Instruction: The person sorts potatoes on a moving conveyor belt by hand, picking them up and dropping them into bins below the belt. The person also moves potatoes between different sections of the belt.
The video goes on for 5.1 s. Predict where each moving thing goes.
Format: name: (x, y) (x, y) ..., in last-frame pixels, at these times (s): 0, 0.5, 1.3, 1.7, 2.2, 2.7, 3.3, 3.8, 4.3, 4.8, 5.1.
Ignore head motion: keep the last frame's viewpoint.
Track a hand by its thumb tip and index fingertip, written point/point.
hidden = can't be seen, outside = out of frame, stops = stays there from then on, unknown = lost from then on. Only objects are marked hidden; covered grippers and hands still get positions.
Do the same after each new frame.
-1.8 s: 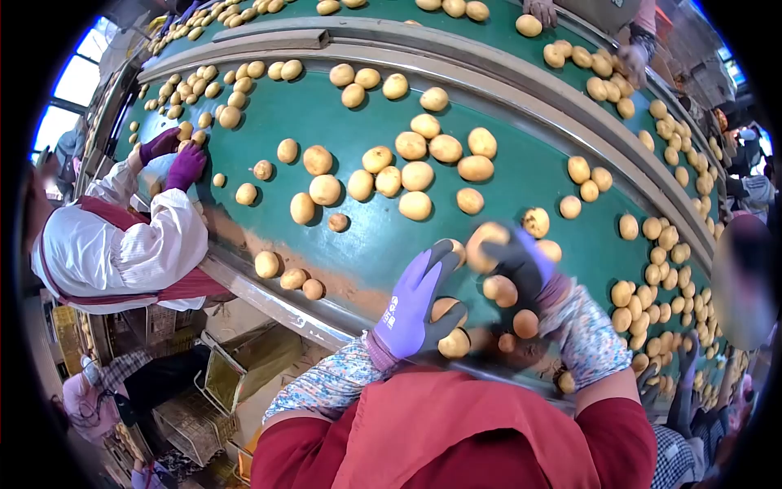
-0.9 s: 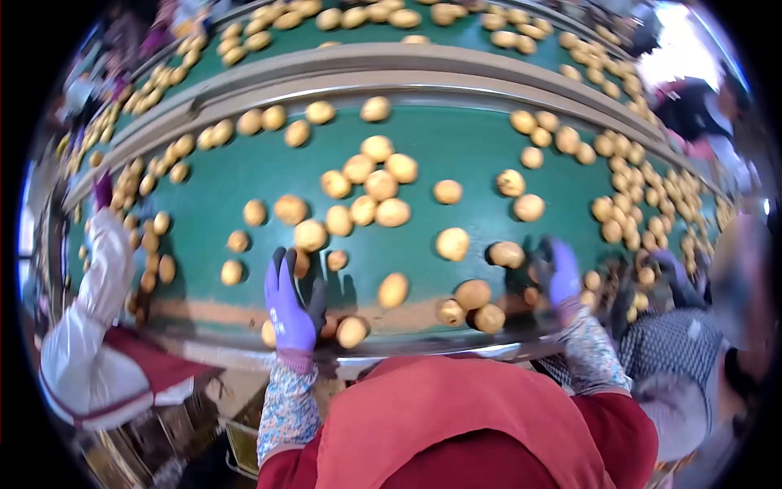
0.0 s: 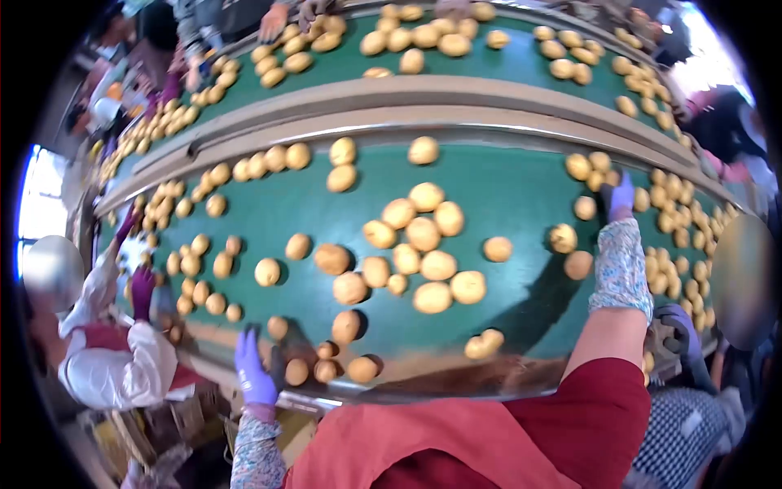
small knobby potatoes: hidden hidden hidden hidden hidden hidden (146, 299) (158, 383) (153, 380) (128, 360) (148, 383)
blemished yellow potato: hidden hidden hidden hidden hidden hidden hidden hidden (172, 329) (124, 309) (125, 329)
small round potato: hidden hidden hidden hidden hidden (145, 274) (131, 310) (130, 334) (126, 334) stops
left hand: (275, 351)/(254, 327) (354, 388)/(360, 365) (235, 385)/(230, 372) (174, 318)/(165, 303) (188, 287)/(189, 278) (142, 277)/(149, 270) (132, 317)/(133, 298) (139, 339)/(133, 321) (171, 347)/(175, 350) (121, 314)/(126, 308) (121, 324)/(130, 324)
right hand: (599, 179)/(615, 166) (382, 271)/(380, 234) (408, 321)/(425, 302) (244, 353)/(252, 336) (197, 302)/(202, 292) (209, 214)/(215, 201) (140, 294)/(149, 295) (159, 376)/(157, 366) (160, 376)/(151, 370) (123, 352)/(131, 341) (148, 371)/(150, 364)

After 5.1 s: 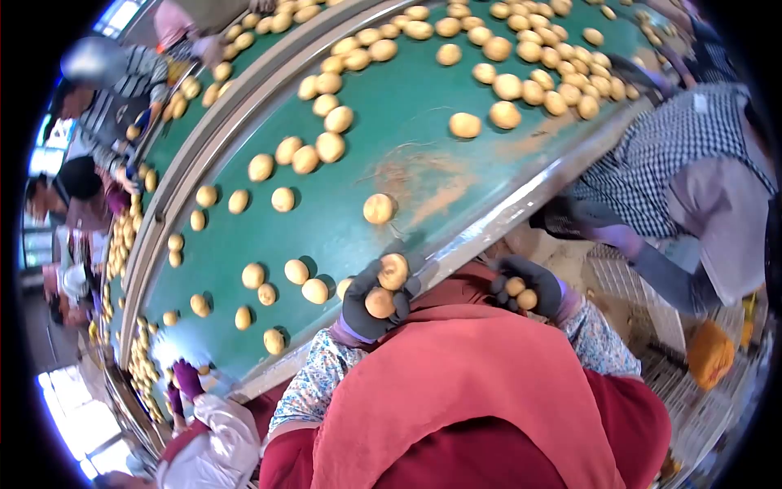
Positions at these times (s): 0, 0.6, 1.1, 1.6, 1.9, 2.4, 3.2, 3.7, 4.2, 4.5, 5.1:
blemished yellow potato: (392, 271) (284, 319) (230, 326) (209, 343) (188, 350) (200, 372) (195, 380) (187, 390) (256, 473) hidden hidden
small round potato: (380, 302) (292, 344) (253, 354) (222, 361) (199, 365) (212, 388) (201, 398) hidden hidden hidden hidden
clump of dry straw: (393, 181) (393, 181) (393, 181) (315, 269) hidden hidden hidden hidden hidden hidden hidden
left hand: (378, 268)/(398, 250) (290, 313)/(295, 309) (233, 321)/(230, 313) (201, 340)/(208, 325) (177, 349)/(185, 334) (187, 370)/(198, 355) (189, 383)/(201, 371) (186, 391)/(188, 381) (247, 466)/(250, 464) (223, 461)/(223, 458) (187, 408)/(181, 401)
right hand: (511, 268)/(492, 268) (455, 237)/(436, 243) (348, 182)/(349, 151) (292, 285)/(285, 274) (425, 370)/(431, 361) (237, 333)/(231, 314) (319, 373)/(314, 358) (213, 313)/(218, 288) (201, 400)/(196, 393) (206, 409)/(198, 393) (165, 365)/(161, 361)

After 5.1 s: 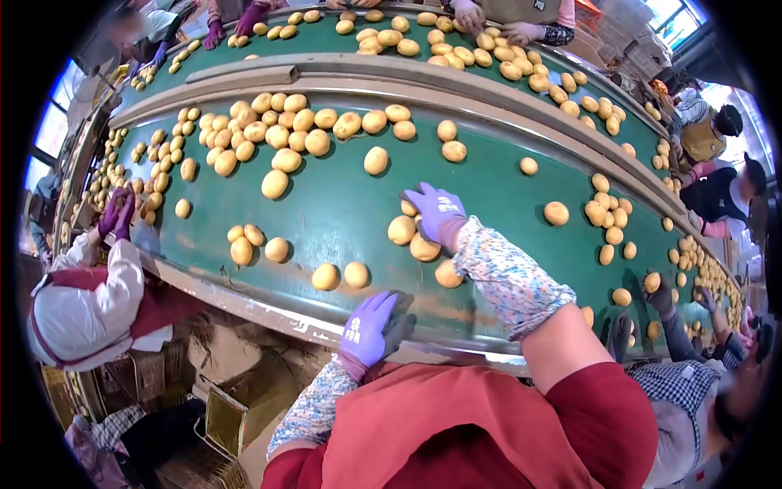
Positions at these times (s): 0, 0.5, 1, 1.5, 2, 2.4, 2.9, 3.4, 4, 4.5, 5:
handful of tiny potatoes: hidden (377, 228) (319, 280) (238, 241) (207, 217) (193, 226) (149, 211) hidden hidden (149, 270) (181, 303)
left hand: (401, 318)/(402, 296) (323, 257)/(343, 244) (323, 283)/(330, 275) (246, 244)/(247, 238) (199, 205)/(219, 196) (187, 221)/(203, 209) (154, 197)/(165, 188) (202, 160)/(210, 149) (158, 174)/(167, 172) (137, 286)/(140, 290) (200, 158)/(206, 148)
right hand: (418, 219)/(406, 204) (381, 243)/(382, 213) (335, 263)/(333, 245) (338, 116)/(345, 103) (334, 144)/(347, 133) (199, 141)/(206, 139) (232, 138)/(239, 133) (227, 188)/(231, 179) (184, 186)/(191, 187) (158, 273)/(153, 260) (185, 303)/(183, 298)

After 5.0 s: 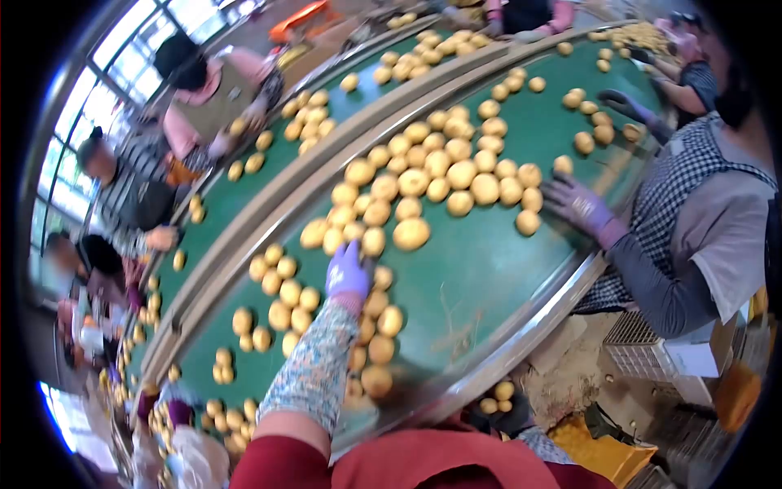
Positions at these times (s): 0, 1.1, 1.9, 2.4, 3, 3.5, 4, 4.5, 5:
handful of tiny potatoes: (497, 399) (426, 469) hidden hidden hidden hidden hidden hidden hidden
large yellow potato: hidden hidden hidden hidden hidden hidden (209, 449) (209, 449) (183, 455)
left hand: (367, 257)/(360, 244) (365, 486)/(371, 475) (221, 437)/(202, 425) (244, 463)/(227, 445) (232, 453)/(226, 437) (197, 447)/(186, 438) (215, 478)/(202, 466) (197, 480)/(186, 470) (206, 479)/(203, 472)
right hand: (501, 392)/(496, 390) (446, 473)/(421, 458) (364, 409)/(377, 387) (249, 393)/(237, 374) (250, 323)/(246, 301) (260, 386)/(259, 376) (191, 407)/(186, 390) (202, 440)/(198, 431) (179, 466)/(172, 459)

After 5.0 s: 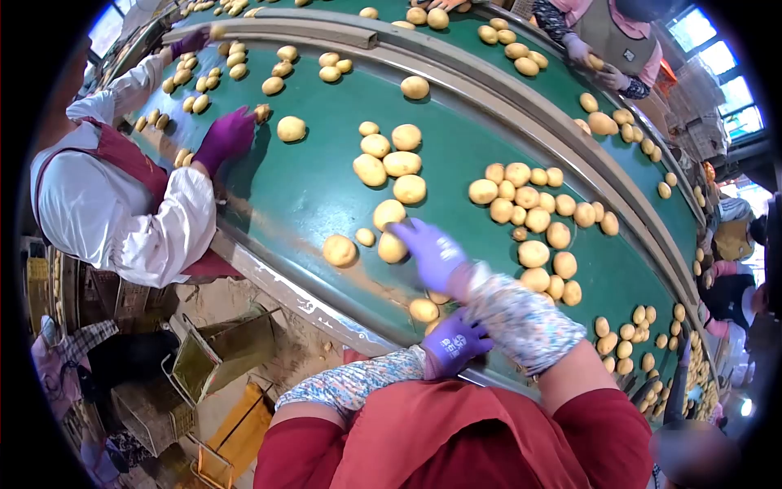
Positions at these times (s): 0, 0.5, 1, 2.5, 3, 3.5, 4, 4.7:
large yellow potato: (390, 215) (484, 75) hidden hidden hidden hidden hidden hidden
large oval potato: (402, 164) (402, 164) (478, 56) hidden hidden hidden hidden hidden
large yellow potato: (291, 128) (291, 128) (291, 128) (360, 19) hidden hidden hidden hidden
large knobby potato: hidden hidden (289, 54) (289, 54) (306, 65) (352, 7) (400, 11) (400, 11)
large oval potato: hidden hidden hidden (354, 172) (359, 173) (381, 61) hidden hidden
left hand: (476, 355)/(488, 342) (417, 312)/(425, 305) (334, 223)/(341, 197) (330, 46)/(338, 50) (294, 63)/(300, 45) (284, 2)/(298, 8) (187, 123)/(193, 110) (167, 193)/(176, 185)
right hand: (409, 259)/(399, 223) (416, 148)/(418, 143) (443, 102)/(444, 97) (358, 194)/(372, 178) (374, 159)/(398, 155) (378, 47)/(392, 46) (356, 191)/(375, 190) (210, 170)/(221, 156)

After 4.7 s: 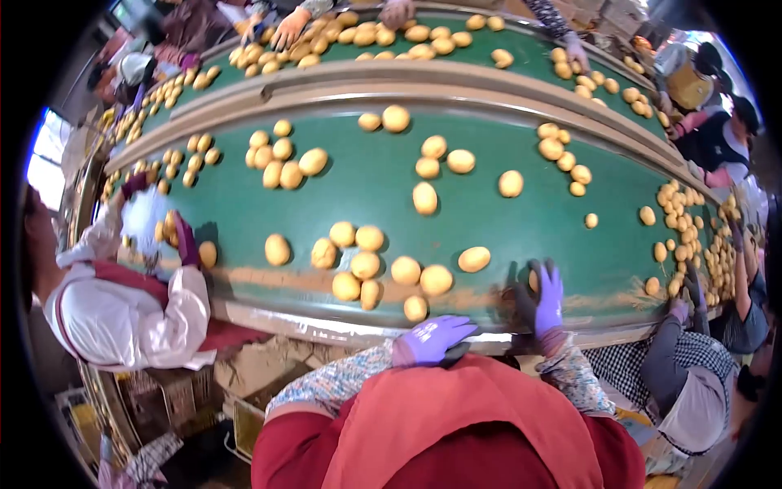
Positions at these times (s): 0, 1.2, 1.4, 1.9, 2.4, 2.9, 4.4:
large yellow potato: (396, 119) (396, 119) (400, 118) (313, 50) hidden hidden hidden
large round potato: hidden hidden hidden (168, 229) (168, 229) (168, 229) (197, 129)
left hand: (467, 349)/(477, 331) (293, 276)/(304, 258) (235, 244)/(233, 227) (220, 221)/(215, 204) (218, 256)/(218, 238) (206, 282)/(205, 266) (197, 267)/(199, 255)
right hand: (519, 287)/(529, 265) (335, 177)/(338, 160) (393, 115)/(398, 99) (297, 128)/(299, 125) (275, 112)/(291, 96) (311, 223)/(326, 204) (197, 163)/(199, 157)

